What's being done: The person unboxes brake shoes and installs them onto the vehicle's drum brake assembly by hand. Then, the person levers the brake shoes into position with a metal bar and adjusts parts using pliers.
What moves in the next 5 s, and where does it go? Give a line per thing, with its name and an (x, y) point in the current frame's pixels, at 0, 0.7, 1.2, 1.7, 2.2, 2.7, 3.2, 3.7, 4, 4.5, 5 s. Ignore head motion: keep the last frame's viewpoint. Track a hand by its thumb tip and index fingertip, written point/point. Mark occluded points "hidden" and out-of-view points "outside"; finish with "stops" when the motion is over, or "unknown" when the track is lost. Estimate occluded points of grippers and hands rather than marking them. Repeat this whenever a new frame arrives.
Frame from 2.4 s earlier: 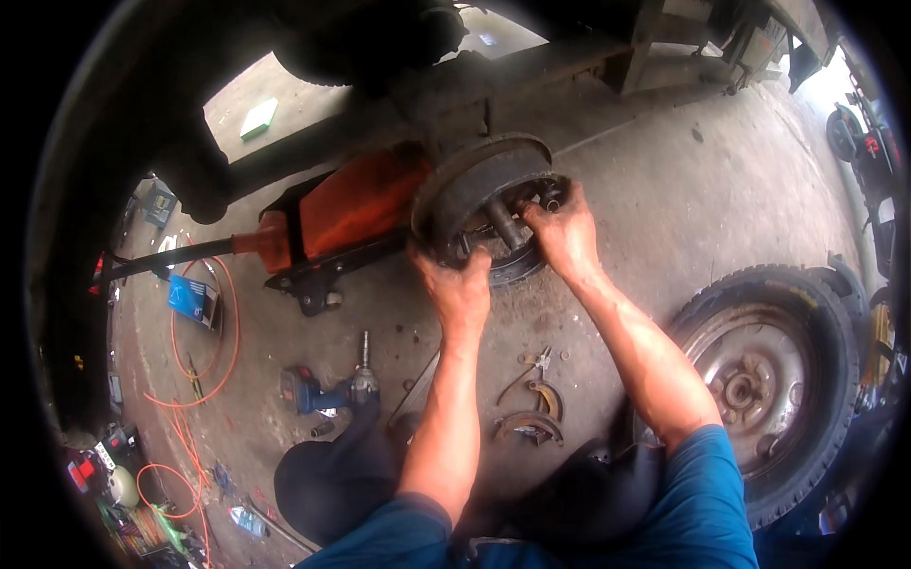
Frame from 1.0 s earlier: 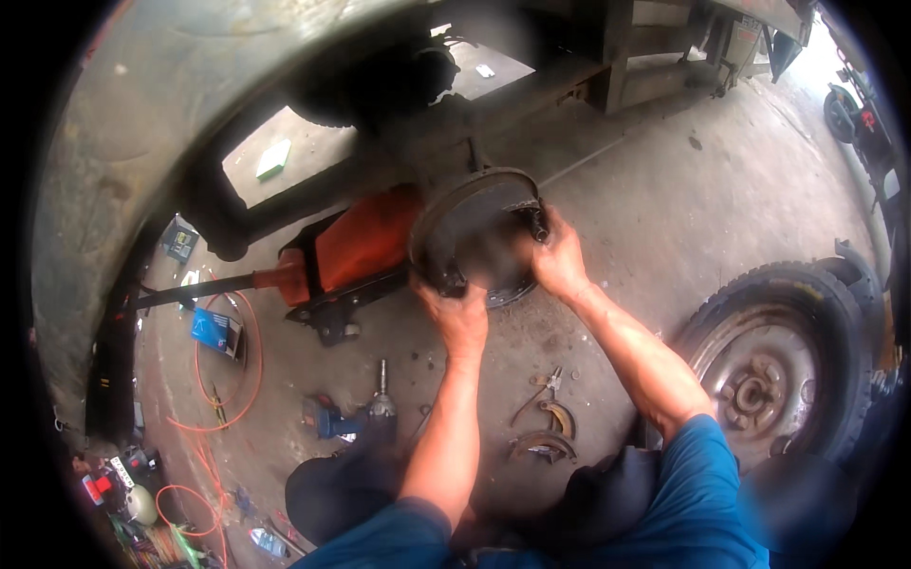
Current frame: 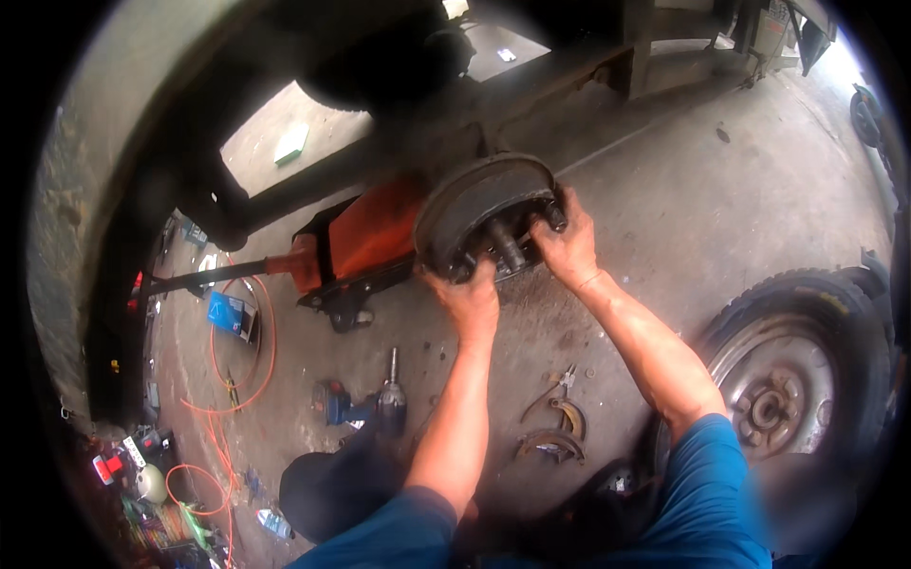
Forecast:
left hand: (485, 257)/(432, 241) (478, 260)/(428, 259) (486, 265)/(468, 253) (465, 266)/(413, 236) (461, 257)/(417, 239) (487, 273)/(439, 266) (487, 262)/(463, 246) (493, 264)/(480, 253) (480, 266)/(422, 261) (482, 264)/(440, 242) (478, 264)/(437, 246)
right hand: (536, 220)/(547, 188) (530, 233)/(538, 213) (531, 222)/(546, 202) (539, 232)/(549, 205) (538, 229)/(540, 202) (536, 236)/(542, 217) (539, 232)/(544, 221) (538, 227)/(539, 226) (532, 231)/(537, 225) (537, 225)/(558, 196) (537, 228)/(551, 190)

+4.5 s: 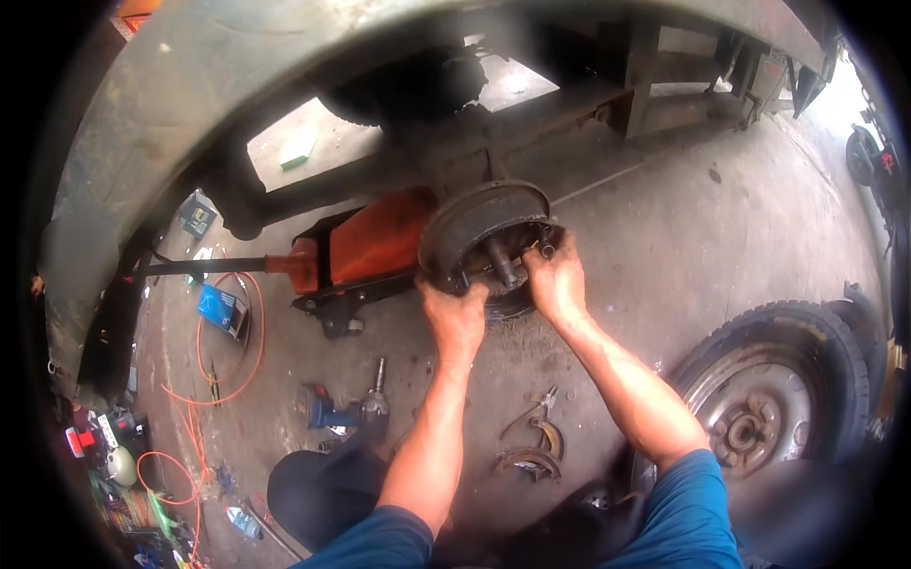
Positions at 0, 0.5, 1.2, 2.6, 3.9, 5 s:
pair of brake shoes with springs: (495, 267) (496, 276) (495, 274) (508, 269) (527, 262) (537, 265)
left hand: (478, 284)/(440, 259) (475, 284)/(437, 264) (476, 287)/(434, 266) (490, 279)/(436, 263) (512, 270)/(447, 265) (515, 276)/(464, 258)
right hand: (533, 252)/(555, 226) (533, 254)/(549, 220) (534, 262)/(550, 223) (547, 249)/(546, 221) (567, 220)/(580, 202) (574, 228)/(575, 219)

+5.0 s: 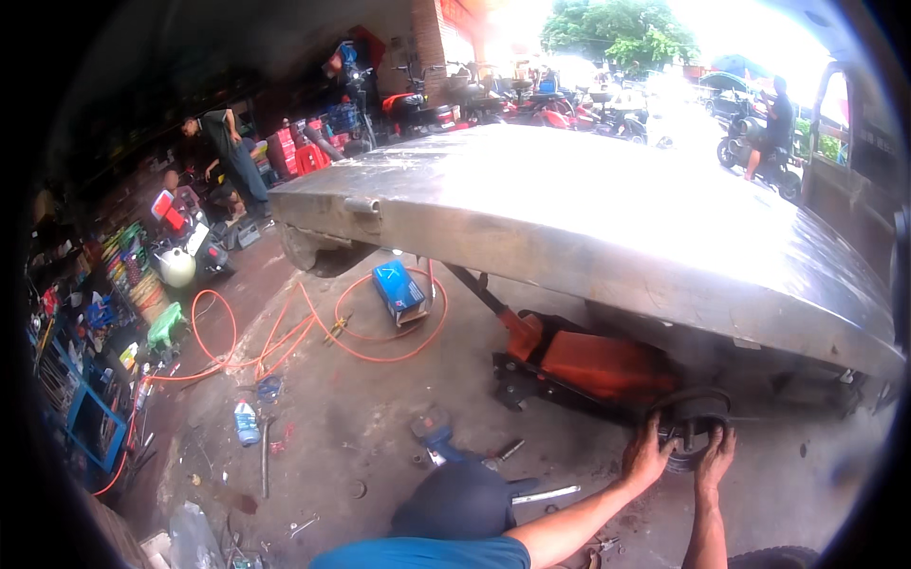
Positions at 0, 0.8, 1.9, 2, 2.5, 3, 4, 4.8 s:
pair of brake shoes with springs: (689, 438) (699, 436) (701, 436) (699, 435) (697, 435) (687, 430) (675, 432) (666, 426)
left hand: (674, 437)/(656, 407) (679, 436)/(662, 404) (679, 436)/(663, 403) (678, 436)/(662, 402) (677, 435)/(661, 402) (674, 430)/(651, 400) (663, 429)/(649, 421) (655, 429)/(640, 404)
right hand: (722, 427)/(723, 423) (728, 423)/(728, 419) (730, 423)/(732, 418) (728, 422)/(734, 418) (728, 423)/(730, 419) (720, 419)/(722, 414) (694, 432)/(693, 428) (689, 430)/(694, 426)

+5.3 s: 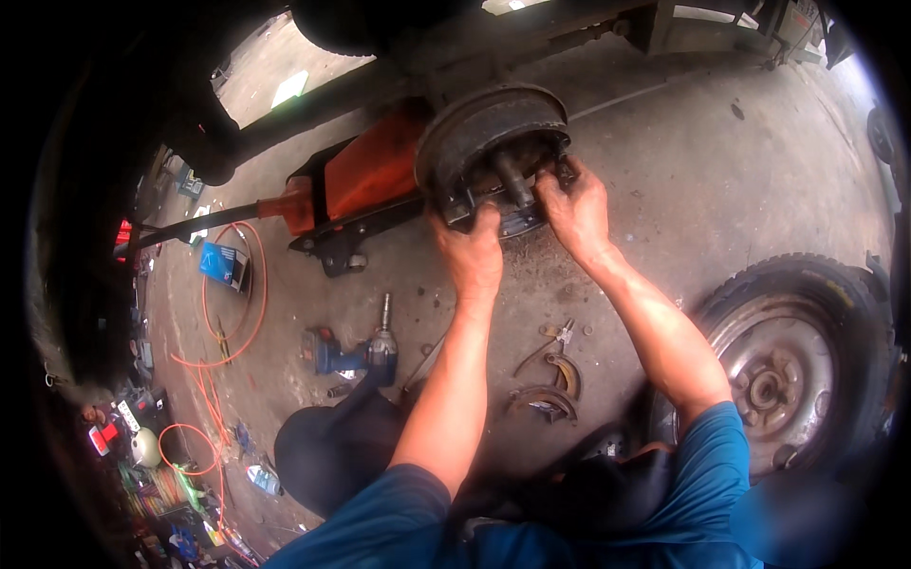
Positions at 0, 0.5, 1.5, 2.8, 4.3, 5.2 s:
left hand: (494, 204)/(448, 183) (493, 198)/(464, 201) (493, 200)/(493, 202) (494, 192)/(486, 188) (488, 198)/(482, 193) (495, 205)/(500, 215)
right hand: (549, 173)/(554, 167) (563, 174)/(569, 167) (562, 168)/(572, 171) (557, 161)/(576, 130) (547, 162)/(560, 133) (555, 169)/(556, 135)

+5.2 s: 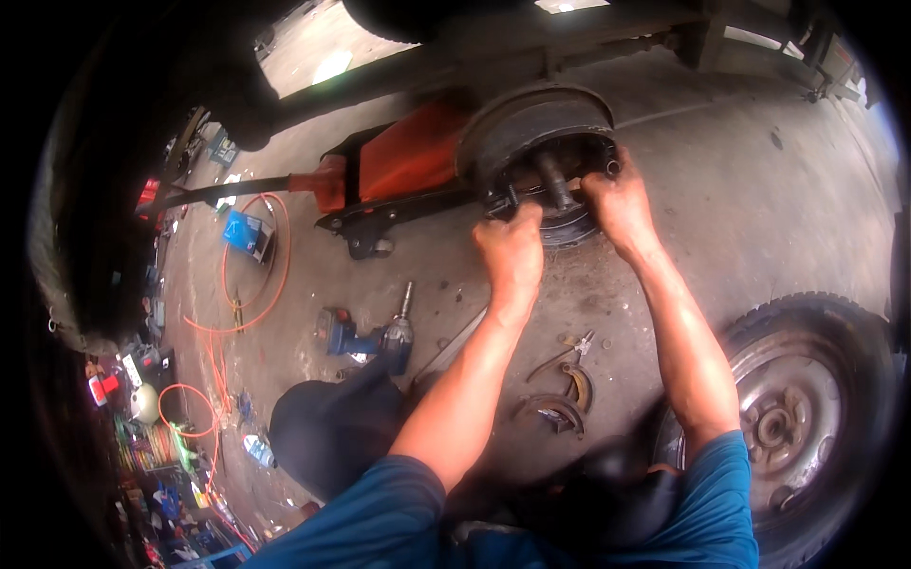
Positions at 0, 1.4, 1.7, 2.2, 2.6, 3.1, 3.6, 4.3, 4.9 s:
left hand: (528, 205)/(531, 216) (537, 197)/(486, 162) (537, 197)/(486, 165) (536, 182)/(482, 155) (529, 187)/(485, 171) (518, 201)/(470, 189) (521, 198)/(508, 186) (523, 203)/(519, 196) (525, 199)/(514, 193)
right hand: (592, 175)/(595, 141) (595, 165)/(598, 140) (589, 161)/(597, 137) (586, 164)/(596, 138) (583, 172)/(596, 140) (577, 173)/(590, 149) (575, 164)/(597, 144) (585, 173)/(599, 141) (587, 173)/(602, 131)

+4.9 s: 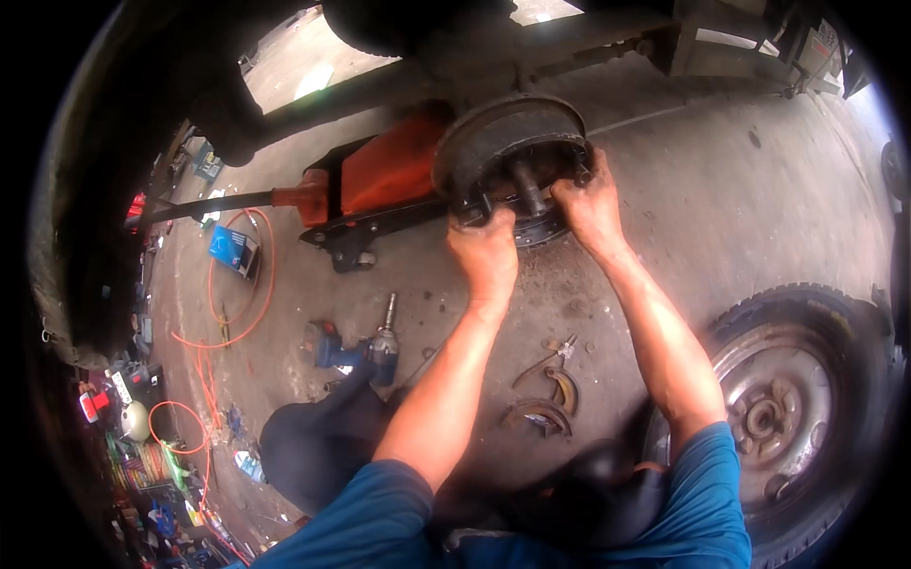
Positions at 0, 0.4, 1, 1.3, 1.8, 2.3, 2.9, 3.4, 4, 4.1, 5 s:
left hand: (502, 209)/(492, 204) (505, 216)/(506, 218) (511, 208)/(503, 200) (505, 208)/(448, 196) (507, 204)/(458, 185) (510, 201)/(464, 175) (508, 205)/(458, 182) stops

